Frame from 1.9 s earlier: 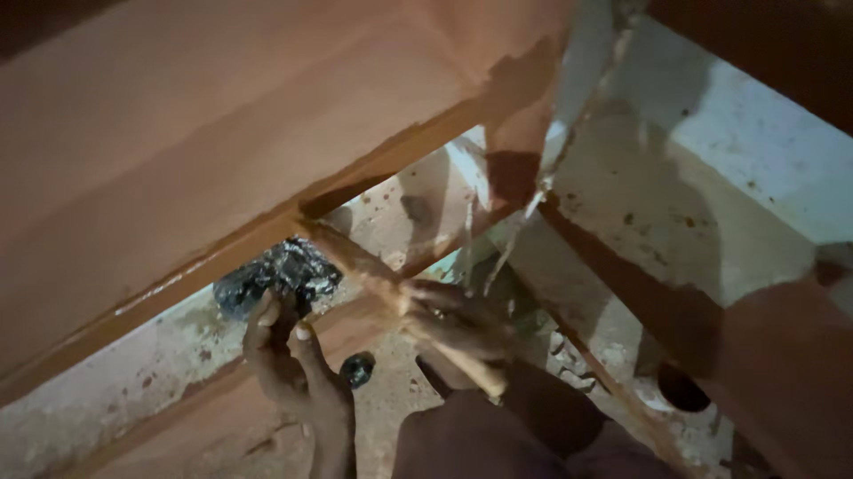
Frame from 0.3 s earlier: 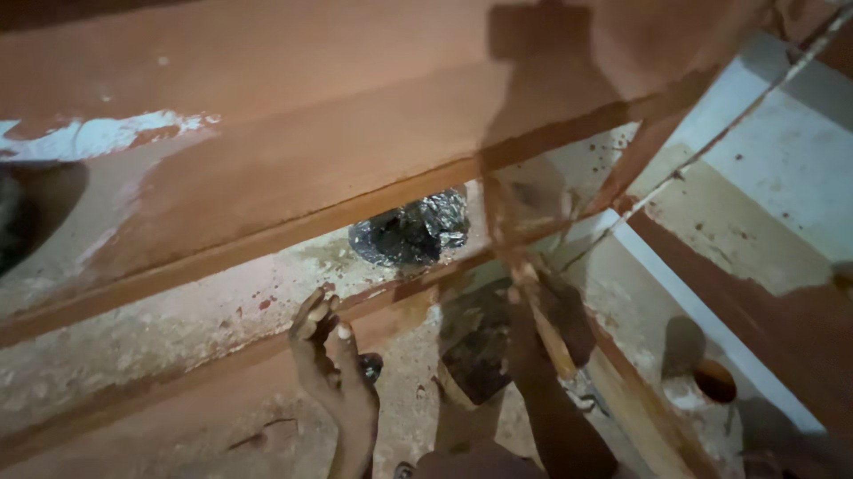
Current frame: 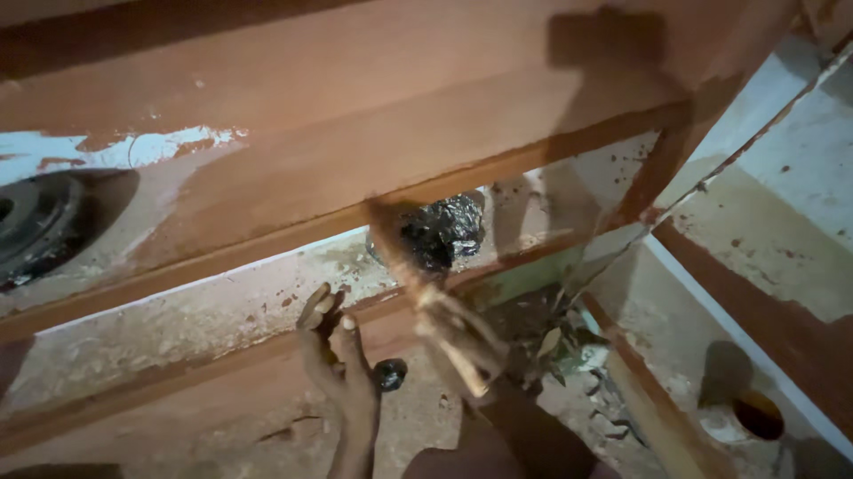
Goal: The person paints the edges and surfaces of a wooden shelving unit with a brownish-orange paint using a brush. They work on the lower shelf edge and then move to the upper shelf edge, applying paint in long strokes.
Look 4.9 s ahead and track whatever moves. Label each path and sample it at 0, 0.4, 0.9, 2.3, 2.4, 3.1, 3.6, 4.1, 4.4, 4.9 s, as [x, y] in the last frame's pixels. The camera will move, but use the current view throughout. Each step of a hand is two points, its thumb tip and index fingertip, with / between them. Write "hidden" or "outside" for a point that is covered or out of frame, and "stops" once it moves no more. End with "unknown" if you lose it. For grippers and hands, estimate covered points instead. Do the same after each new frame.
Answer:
wooden-handled paintbrush: hidden [515, 258] [381, 307] [249, 354] [304, 332] [320, 326] hidden hidden hidden hidden
left hand: [343, 318]/[329, 296] [347, 339]/[328, 321] [279, 336]/[263, 314] [147, 366]/[138, 345] [160, 364]/[149, 343] [189, 367]/[174, 350] [108, 384]/[97, 364] [46, 402]/[39, 382] [43, 405]/[35, 384] [70, 399]/[63, 379]

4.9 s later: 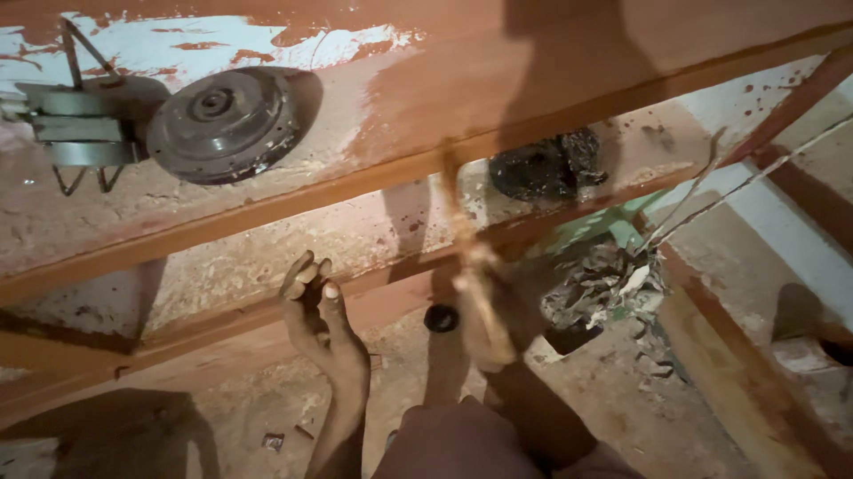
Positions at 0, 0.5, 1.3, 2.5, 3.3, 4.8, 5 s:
wooden-handled paintbrush: hidden hidden hidden hidden [252, 334] [230, 349] [147, 369]
left hand: [328, 287]/[311, 268] [354, 283]/[337, 266] [266, 316]/[251, 298] [237, 353]/[222, 335] [132, 379]/[124, 358] [31, 401]/[23, 381] [36, 398]/[29, 376]

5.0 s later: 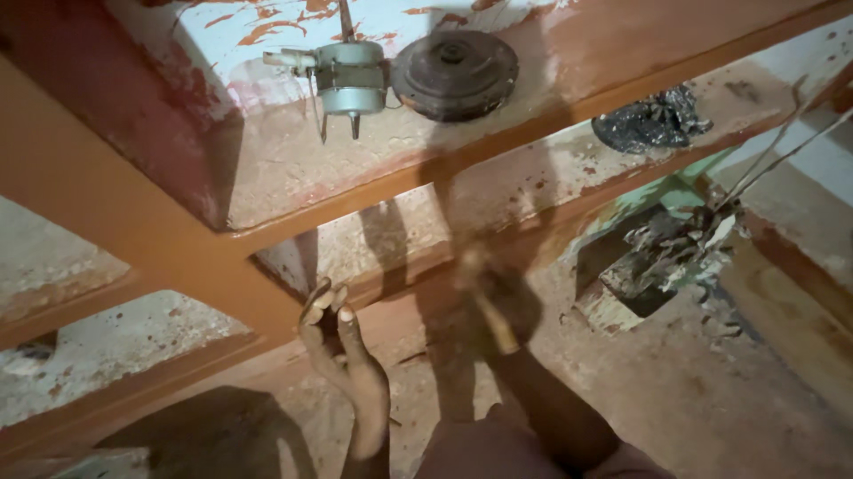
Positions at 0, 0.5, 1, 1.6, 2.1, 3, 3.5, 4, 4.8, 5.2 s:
wooden-handled paintbrush: [471, 262] [489, 262] [419, 271] [432, 269] [416, 269] [255, 354] [338, 323] [282, 336] [193, 292] [145, 297]
left hand: [343, 312]/[327, 296] [328, 323]/[317, 304] [331, 321]/[315, 304] [350, 315]/[329, 305] [321, 321]/[302, 305] [191, 369]/[178, 351] [196, 372]/[184, 355] [172, 385]/[158, 368] [131, 406]/[124, 379] [97, 429]/[123, 380]
right hand: [456, 284]/[463, 265] [481, 282]/[491, 263] [435, 296]/[439, 273] [454, 313]/[451, 288] [431, 325]/[429, 298] [270, 377]/[274, 357] [326, 333]/[333, 329] [281, 361]/[275, 358] [216, 325]/[201, 325] [179, 362]/[154, 354]

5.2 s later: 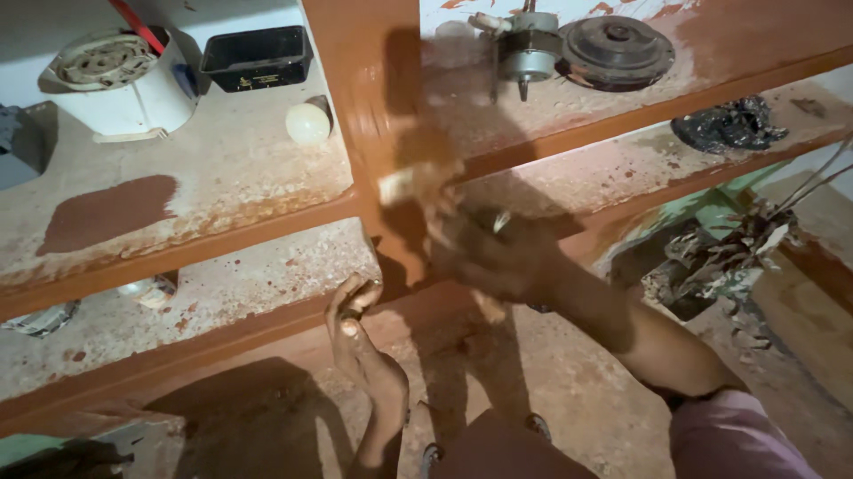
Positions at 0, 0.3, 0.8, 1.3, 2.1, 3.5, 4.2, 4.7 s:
wooden-handled paintbrush: [426, 197] [435, 257] [443, 155] [496, 82] outside outside [498, 44] outside
left hand: [349, 319]/[355, 284] [366, 302]/[371, 283] [400, 289]/[395, 269] [432, 268]/[419, 248] [444, 242]/[426, 216] [416, 253]/[404, 227] [434, 257]/[421, 230] [463, 247]/[446, 225]
right hand: [443, 259]/[431, 247] [473, 281]/[446, 278] [456, 237]/[446, 206] [499, 123]/[496, 118] outside [537, 27]/outside [536, 121]/[514, 87] [692, 43]/outside

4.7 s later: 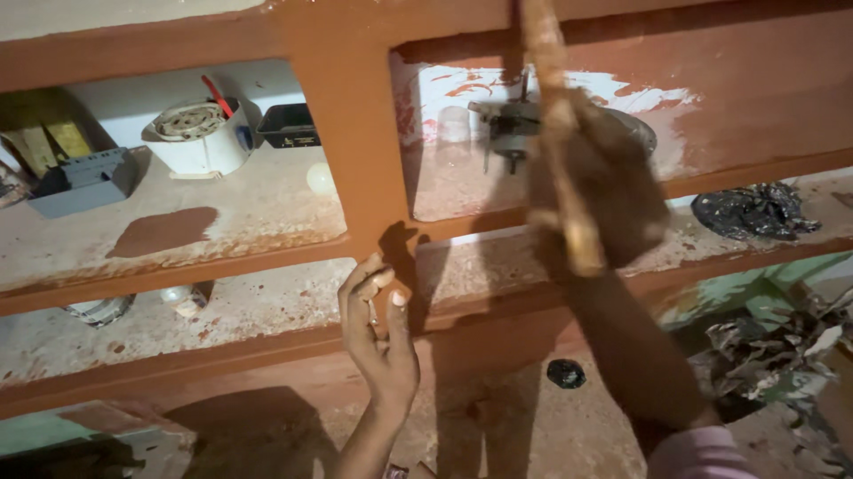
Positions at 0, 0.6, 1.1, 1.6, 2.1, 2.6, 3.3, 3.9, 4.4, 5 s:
wooden-handled paintbrush: [557, 120] [558, 159] [416, 317] [329, 332] [351, 345] [268, 362] [284, 359] [530, 394] outside outside
left hand: [396, 294]/[390, 274] [401, 314]/[393, 295] [366, 354]/[361, 342] [257, 369]/[257, 356] [227, 361]/[231, 348] [226, 360]/[227, 344] [226, 362]/[228, 349] [307, 403]/[310, 395] [502, 461]/[505, 463] [707, 477]/[704, 476]
right hand: [507, 159]/[510, 125] [529, 167]/[538, 142] [435, 340]/[428, 331] [333, 369]/[331, 352] [341, 368]/[345, 347] [287, 389]/[287, 367] [300, 389]/[301, 368] [547, 423]/[564, 421] outside outside

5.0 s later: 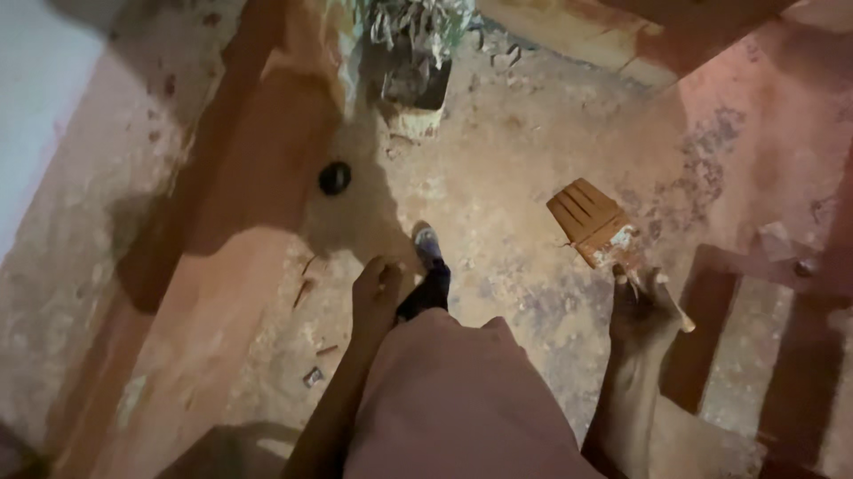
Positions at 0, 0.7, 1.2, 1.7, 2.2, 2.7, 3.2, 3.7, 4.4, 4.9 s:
wooden-handled paintbrush: [617, 250] [626, 63] outside outside outside outside outside outside outside outside
left hand: [394, 268]/[396, 263] [415, 98]/[420, 103] outside outside outside outside outside outside outside outside
right hand: [661, 277]/[655, 265] [678, 72]/[667, 72] outside outside outside outside outside outside outside outside

